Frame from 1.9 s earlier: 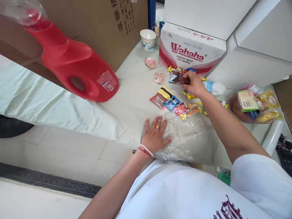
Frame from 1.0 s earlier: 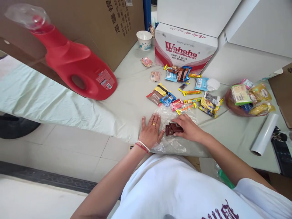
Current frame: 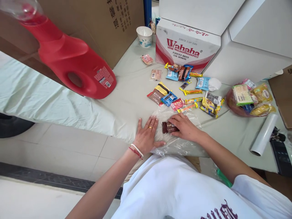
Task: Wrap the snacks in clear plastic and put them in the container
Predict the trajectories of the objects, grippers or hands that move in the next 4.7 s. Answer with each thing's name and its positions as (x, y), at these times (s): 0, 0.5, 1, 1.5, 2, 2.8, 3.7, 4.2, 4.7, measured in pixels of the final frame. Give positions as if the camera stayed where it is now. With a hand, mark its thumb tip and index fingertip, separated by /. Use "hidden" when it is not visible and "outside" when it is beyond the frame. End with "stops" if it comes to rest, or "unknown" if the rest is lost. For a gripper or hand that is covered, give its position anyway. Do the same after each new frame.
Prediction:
clear plastic sheet: (174, 135) (174, 135) (170, 133) (172, 123) (170, 122) (173, 122) (167, 122) stops
left hand: (164, 140)/(158, 120) (160, 134)/(160, 120) (145, 132)/(152, 121) (157, 135)/(157, 116) (150, 126)/(150, 128) (171, 126)/(174, 122) (167, 125)/(168, 124) (158, 110)/(152, 108) (153, 115)/(151, 117)
right hand: (171, 133)/(166, 122) (170, 134)/(167, 125) (187, 149)/(183, 134) (180, 123)/(179, 126) (182, 118)/(181, 120) (180, 116)/(180, 117) (174, 130)/(167, 123) stops

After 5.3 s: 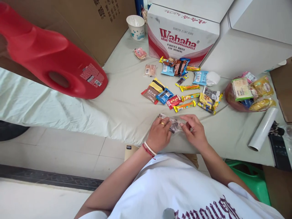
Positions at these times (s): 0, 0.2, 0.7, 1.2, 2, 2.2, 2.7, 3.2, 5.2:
dark brown chocolate snack packet: (172, 125) (172, 126) (171, 127) (175, 126) (268, 104) (285, 94) (258, 93) outside outside
clear plastic sheet: (172, 124) (173, 126) (173, 127) (175, 126) (268, 104) (284, 94) (258, 93) outside outside
reddish bowl of wrapped snacks: (249, 94) (249, 94) (249, 94) (249, 94) (249, 94) (249, 94) (249, 94) (247, 90) (275, 80)
left hand: (169, 129)/(173, 123) (170, 130)/(173, 124) (169, 123)/(166, 116) (171, 126)/(171, 120) (143, 128)/(144, 124) (145, 129)/(147, 127) stops
right hand: (179, 125)/(175, 119) (182, 127)/(178, 124) (185, 130)/(187, 126) (177, 129)/(172, 125) (271, 110)/(279, 103) outside (276, 92)/(270, 87) (231, 101)/(241, 87) (252, 113)/(249, 111)

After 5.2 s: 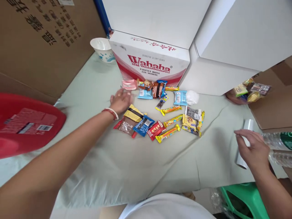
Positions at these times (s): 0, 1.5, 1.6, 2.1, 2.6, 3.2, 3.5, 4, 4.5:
clear plastic sheet: hidden (193, 108) (200, 112) (176, 142) (161, 158) (154, 170) (154, 168) (154, 159) (158, 156)
yellow and orange snack bar: (168, 133) (175, 135) (170, 124) (158, 116) stops
bunch of assorted colorful snack packets: (164, 111) (166, 103) stops
right hand: (237, 136)/(234, 133) (190, 107)/(189, 102) (199, 111)/(195, 106) (175, 145)/(176, 140) (168, 159)/(167, 160) (173, 168)/(167, 162) (166, 166)/(163, 168) (164, 166)/(163, 166) (173, 160)/(176, 157)

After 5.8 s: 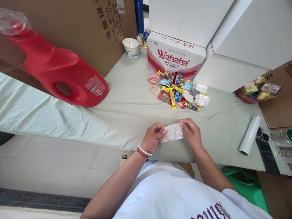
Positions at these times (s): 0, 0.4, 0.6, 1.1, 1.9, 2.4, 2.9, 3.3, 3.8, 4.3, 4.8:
clear plastic sheet: (172, 132) (176, 130) (174, 132) (167, 129) (153, 126) (151, 130) (150, 133) (160, 123) (146, 119) (158, 127) (160, 123)
reddish bowl of wrapped snacks: (256, 92) (256, 92) (256, 92) (256, 92) (256, 92) (256, 88) (252, 86) stops
left hand: (169, 131)/(164, 130) (176, 134)/(170, 125) (169, 125)/(169, 127) (154, 113)/(155, 123) (139, 114)/(141, 123) unknown
right hand: (180, 123)/(178, 123) (180, 122)/(180, 125) (178, 128)/(177, 126) (184, 131)/(183, 121) (223, 114)/(225, 115) (249, 97)/(254, 96) unknown

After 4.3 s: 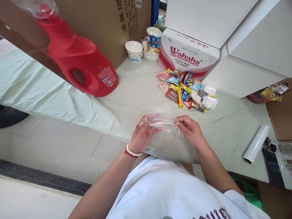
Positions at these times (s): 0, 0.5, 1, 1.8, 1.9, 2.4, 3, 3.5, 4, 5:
clear plastic sheet: (164, 123) (166, 120) (183, 123) (181, 121) (178, 123) (178, 126) (181, 121) (180, 123) (181, 122) (182, 130)
left hand: (150, 119)/(158, 117) (169, 128)/(166, 132) (167, 128)/(164, 132) (172, 126)/(168, 128) (171, 127)/(167, 128) (164, 129)/(162, 133) (167, 133)/(165, 125) (167, 138)/(166, 126) (169, 136)/(166, 129) (163, 135)/(165, 135)
right hand: (175, 123)/(174, 124) (178, 122)/(178, 124) (193, 119)/(194, 122) (193, 118)/(194, 119) (190, 119)/(192, 120) (190, 121)/(192, 121) (166, 137)/(166, 136) (171, 131)/(172, 138) (172, 135)/(173, 138) (200, 132)/(198, 127)

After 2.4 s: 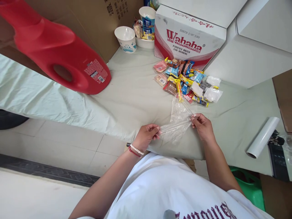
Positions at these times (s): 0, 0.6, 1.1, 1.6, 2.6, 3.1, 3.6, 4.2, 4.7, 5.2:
left hand: (163, 127)/(160, 130) (166, 132)/(163, 122) (165, 136)/(165, 124) (167, 135)/(165, 127) (162, 133)/(164, 133) (169, 116)/(169, 121) (161, 113)/(160, 116) (167, 117)/(169, 110) (166, 117)/(161, 106) unknown
right hand: (191, 117)/(192, 116) (165, 136)/(165, 134) (170, 129)/(171, 136) (171, 133)/(172, 136) (202, 129)/(200, 123) (187, 119)/(185, 122) (203, 116)/(202, 120) (196, 119)/(194, 121) (193, 121)/(189, 115) (187, 107)/(184, 104)

